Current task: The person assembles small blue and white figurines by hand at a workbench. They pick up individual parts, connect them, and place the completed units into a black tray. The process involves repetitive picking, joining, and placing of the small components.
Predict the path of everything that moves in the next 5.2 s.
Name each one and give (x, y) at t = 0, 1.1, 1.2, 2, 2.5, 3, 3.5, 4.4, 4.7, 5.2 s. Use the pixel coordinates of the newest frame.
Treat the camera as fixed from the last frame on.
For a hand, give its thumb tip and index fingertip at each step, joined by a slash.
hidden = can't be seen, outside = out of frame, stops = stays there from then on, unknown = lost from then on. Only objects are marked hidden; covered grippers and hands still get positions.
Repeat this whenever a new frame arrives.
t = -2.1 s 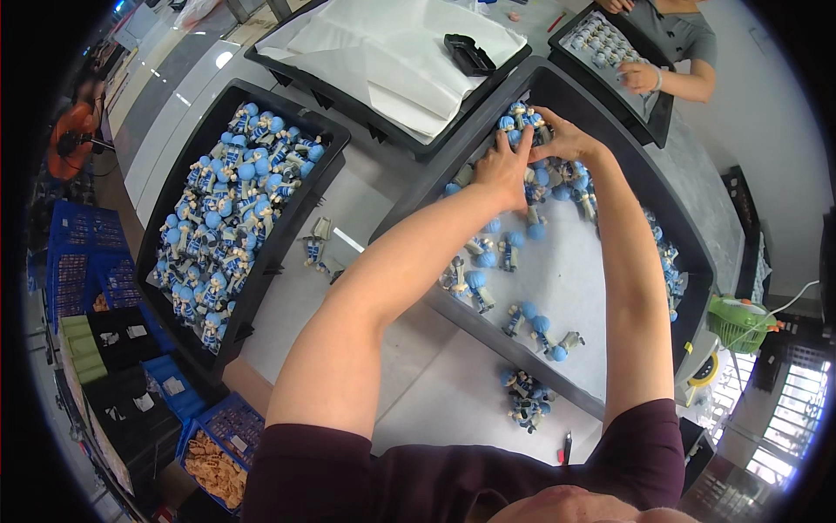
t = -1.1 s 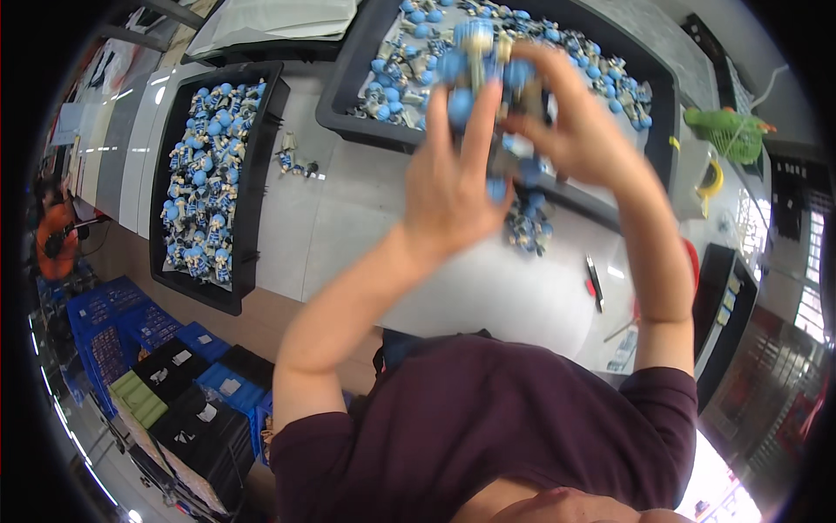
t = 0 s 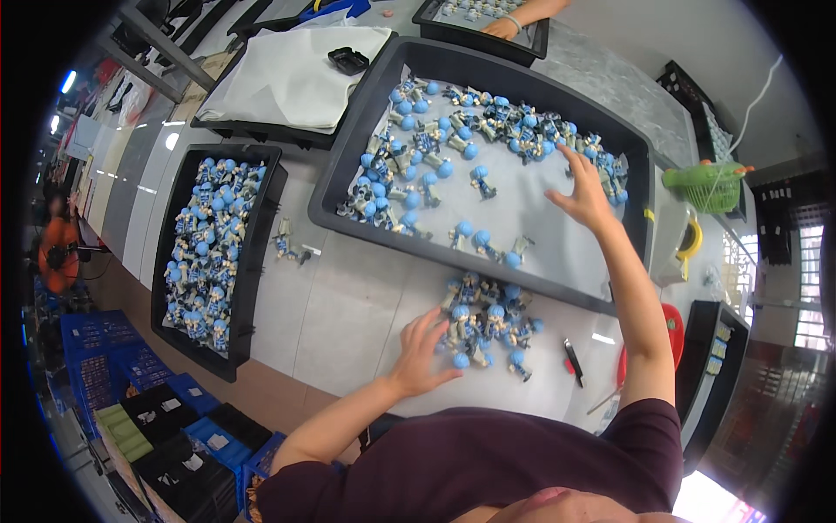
bunch of blue-haired figurines: (529, 131) (517, 129) (517, 129) (514, 315) (482, 339) (480, 356) (479, 343) stops
left hand: (460, 368)/(448, 317) (509, 154)/(517, 114) (510, 154)/(518, 115) (502, 358)/(522, 309) (471, 368)/(496, 347) (465, 380)/(491, 367) (439, 386)/(425, 365) (428, 387)/(423, 371) (427, 387)/(422, 371) (420, 375)/(416, 361)
right hand: (553, 194)/(561, 148) (529, 151)/(518, 116) (530, 151)/(519, 116) (537, 345)/(522, 318) (499, 371)/(490, 349) (496, 387)/(511, 371) (530, 404)/(540, 395) (532, 417)/(539, 402) (532, 415)/(539, 401) (527, 408)/(535, 398)

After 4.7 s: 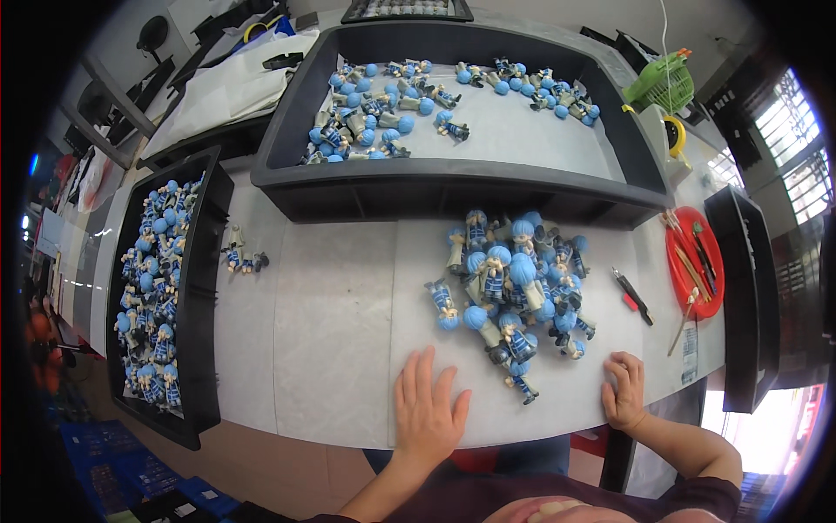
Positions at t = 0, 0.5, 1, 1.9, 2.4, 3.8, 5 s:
blue-haired figurine: (521, 380) (521, 380) (521, 380) (521, 380) (521, 380) (533, 374) (539, 375)
left hand: (465, 395)/(450, 373) (449, 381)/(438, 361) (454, 386)/(444, 366) (450, 379)/(438, 360) (451, 369)/(438, 354) (489, 398)/(491, 391) (518, 348)/(486, 297)
right hand: (608, 389)/(611, 365) (601, 379)/(606, 360) (600, 385)/(606, 363) (600, 379)/(606, 360) (603, 372)/(608, 358) (539, 393)/(544, 379) (549, 388)/(553, 374)

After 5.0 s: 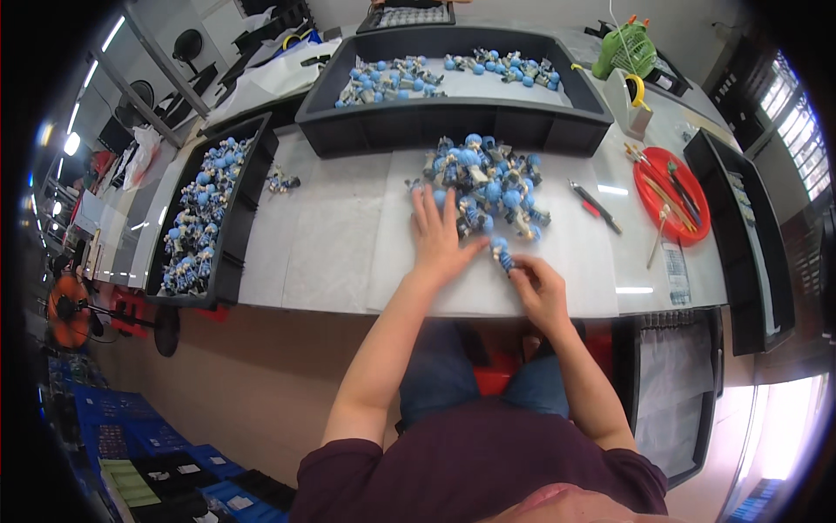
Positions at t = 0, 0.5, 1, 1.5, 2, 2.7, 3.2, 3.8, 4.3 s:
blue-haired figurine: (503, 255) (531, 244) (517, 260) (512, 264) (360, 187) (175, 240) hidden hidden hidden
blue-haired figurine: (525, 226) (525, 226) (525, 226) (525, 226) (525, 226) (525, 226) (528, 230) (498, 254) (488, 257)
left hand: (484, 234)/(449, 183) (481, 236)/(459, 187) (500, 245)/(513, 234) (497, 245)/(512, 235) (368, 195)/(348, 174) (188, 240)/(177, 237) (457, 256)/(463, 241) (479, 241)/(485, 229) (471, 239)/(480, 233)
right hand: (514, 269)/(516, 256) (546, 258)/(540, 248) (533, 277)/(527, 267) (527, 280)/(522, 271) (528, 263)/(526, 249) (524, 268)/(523, 257) (525, 246)/(535, 223) (510, 265)/(508, 247) (491, 282)/(495, 262)

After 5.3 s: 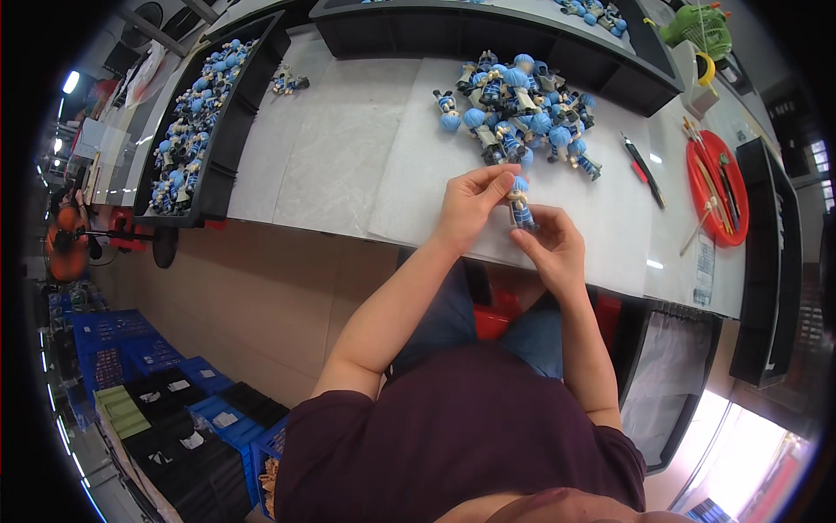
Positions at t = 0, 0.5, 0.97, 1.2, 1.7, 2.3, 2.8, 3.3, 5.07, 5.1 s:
blue-haired figurine: (520, 203) (522, 204) (525, 203) (525, 205) (532, 202) (515, 200) (703, 347) (638, 327) hidden hidden
left hand: (508, 175)/(518, 170) (506, 175)/(517, 174) (508, 176)/(518, 175) (512, 178)/(523, 173) (515, 194)/(516, 168) (503, 193)/(508, 168) (495, 190)/(500, 175) (488, 188)/(493, 172) (524, 206)/(518, 214) (525, 205)/(521, 212)
right hand: (516, 233)/(527, 209) (542, 217)/(528, 207) (551, 212)/(534, 204) (537, 226)/(545, 201) (524, 232)/(555, 195) (528, 226)/(534, 207) (692, 352)/(699, 353) (635, 335)/(641, 333) (588, 174)/(592, 158) (589, 176)/(594, 162)

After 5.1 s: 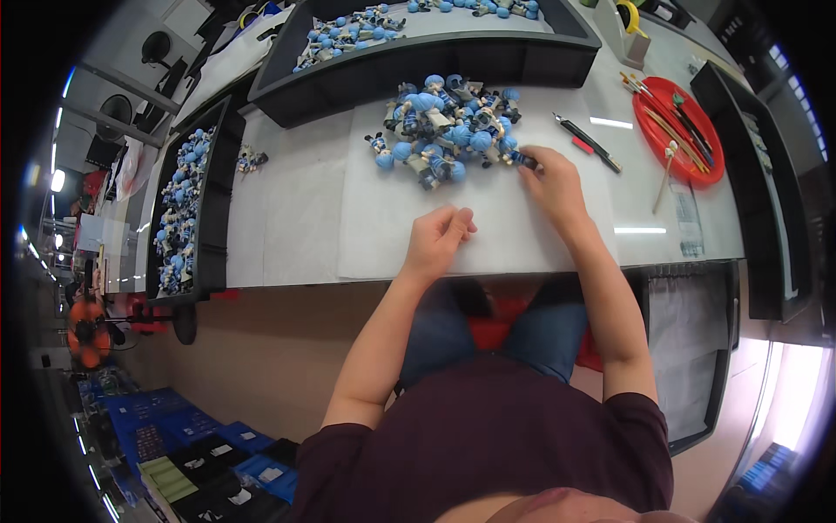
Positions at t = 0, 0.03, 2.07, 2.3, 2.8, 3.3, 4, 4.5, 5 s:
blue-haired figurine: (521, 156) (524, 156) (475, 213) (474, 211) (475, 212) (484, 208) (524, 214) (665, 300) (647, 295)
left hand: (467, 216)/(467, 225) (467, 215)/(469, 222) (460, 191)/(475, 183) (460, 191)/(474, 182) (458, 190)/(472, 181) (466, 202)/(469, 180) (442, 198)/(454, 182) (441, 198)/(448, 186) (440, 198)/(447, 185)
right hand: (525, 165)/(525, 148) (527, 167)/(528, 151) (500, 229)/(497, 213) (500, 227)/(497, 211) (501, 222)/(497, 205) (494, 235)/(513, 196) (529, 235)/(533, 219) (660, 308)/(667, 305) (645, 301)/(651, 295)

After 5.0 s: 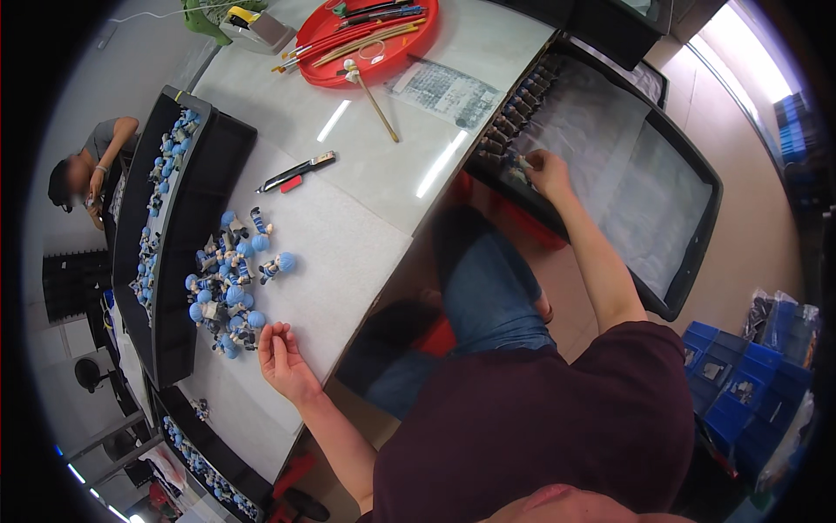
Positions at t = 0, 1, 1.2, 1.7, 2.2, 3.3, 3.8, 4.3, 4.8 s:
blue-haired figurine: (278, 265) (278, 265) (274, 263) (295, 309) (288, 324) stops
left hand: (274, 338)/(268, 326) (278, 331)/(291, 327) (289, 322)/(288, 321) (297, 329)/(279, 317) (267, 336)/(265, 313) (263, 337)/(265, 316) (266, 337)/(265, 317) (272, 334)/(271, 312) (272, 338)/(264, 319)
right hand: (529, 168)/(529, 157) (337, 225)/(322, 208) (289, 267)/(261, 255) (291, 311)/(279, 287) (300, 329)/(293, 317) (309, 341)/(292, 316) (305, 329)/(292, 315) (308, 336)/(288, 305) (313, 333)/(290, 301)

